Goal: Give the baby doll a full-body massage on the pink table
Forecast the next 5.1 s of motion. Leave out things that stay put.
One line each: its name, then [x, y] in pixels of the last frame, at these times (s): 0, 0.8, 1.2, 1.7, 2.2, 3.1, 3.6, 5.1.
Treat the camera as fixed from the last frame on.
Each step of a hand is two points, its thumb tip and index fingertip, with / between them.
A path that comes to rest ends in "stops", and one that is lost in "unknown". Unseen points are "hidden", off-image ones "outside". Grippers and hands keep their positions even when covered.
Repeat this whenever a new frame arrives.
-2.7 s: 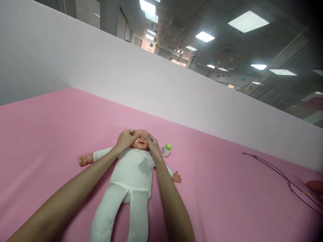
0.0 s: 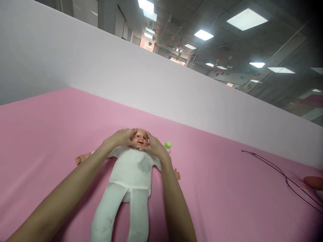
left hand: [139, 146]/[135, 139] [132, 144]/[132, 137] [103, 161]/[100, 156] [101, 151]/[100, 146] [113, 147]/[110, 143] [111, 145]/[109, 145] [115, 157]/[126, 157] [114, 152]/[118, 149]
right hand: [139, 149]/[141, 132] [147, 144]/[146, 141] [175, 163]/[176, 167] [168, 181]/[175, 182] [179, 156]/[175, 157] [161, 159]/[162, 158] [154, 169]/[146, 162] [155, 162]/[154, 159]

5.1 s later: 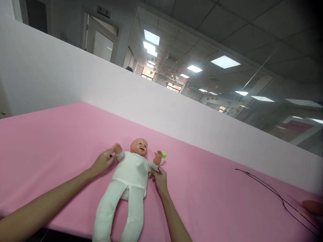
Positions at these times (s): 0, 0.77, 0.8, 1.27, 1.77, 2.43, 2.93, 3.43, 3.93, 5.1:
left hand: [118, 155]/[120, 154] [117, 154]/[119, 153] [117, 156]/[121, 154] [114, 151]/[103, 136] [105, 148]/[96, 140] [163, 147]/[163, 154] unknown
right hand: [151, 167]/[150, 166] [152, 168]/[151, 167] [151, 168]/[150, 167] [154, 169]/[155, 163] [168, 169]/[171, 166] [165, 162]/[167, 153] [146, 158]/[152, 146] [127, 161]/[139, 143] [145, 165]/[143, 164] [168, 173]/[171, 181]

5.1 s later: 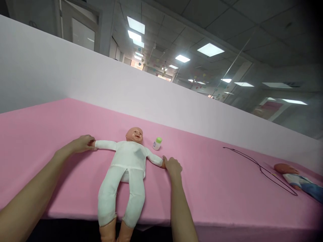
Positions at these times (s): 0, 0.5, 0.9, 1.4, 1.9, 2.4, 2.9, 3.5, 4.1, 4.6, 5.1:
baby doll in white outfit: [129, 159] [129, 159] [126, 159] [123, 158] stops
left hand: [97, 148]/[93, 147] [113, 139]/[108, 138] [109, 133]/[106, 135] [108, 131]/[102, 134] [113, 137]/[108, 145] [108, 152]/[107, 150] [114, 137]/[108, 146] [108, 150]/[106, 148] [113, 138]/[111, 142] [112, 146]/[112, 144] [113, 138]/[111, 142]
right hand: [165, 156]/[168, 163] [155, 166]/[164, 166] [152, 152]/[157, 149] [144, 149]/[148, 146] [142, 143]/[143, 150] [142, 158]/[143, 158] [141, 146]/[142, 153] [142, 157]/[142, 155] [141, 149]/[141, 153] [142, 155]/[141, 151] [140, 152]/[140, 150]

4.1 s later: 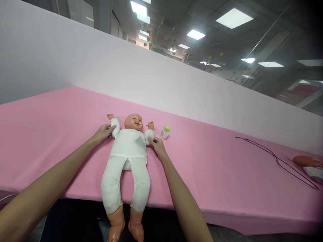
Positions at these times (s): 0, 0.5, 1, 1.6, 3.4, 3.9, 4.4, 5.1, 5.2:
left hand: [118, 126]/[116, 131] [118, 135]/[117, 132] [118, 126]/[117, 130] [119, 131]/[118, 131] unknown
right hand: [147, 138]/[148, 142] [148, 144]/[147, 140] [147, 141]/[146, 139] [147, 143]/[147, 138] [154, 134]/[155, 132] [170, 133]/[171, 134] [166, 138]/[169, 138] [152, 137]/[150, 141] [150, 138]/[149, 145]

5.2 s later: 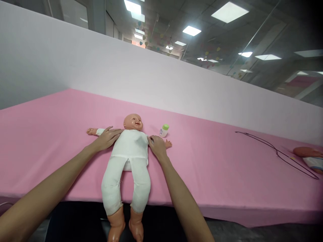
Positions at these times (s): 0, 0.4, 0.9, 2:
left hand: [118, 134]/[126, 132] [120, 137]/[127, 131] [123, 123]/[130, 118] [154, 124]/[156, 122]
right hand: [149, 137]/[149, 144] [163, 132]/[160, 138] [166, 132]/[177, 128] [159, 134]/[162, 128]

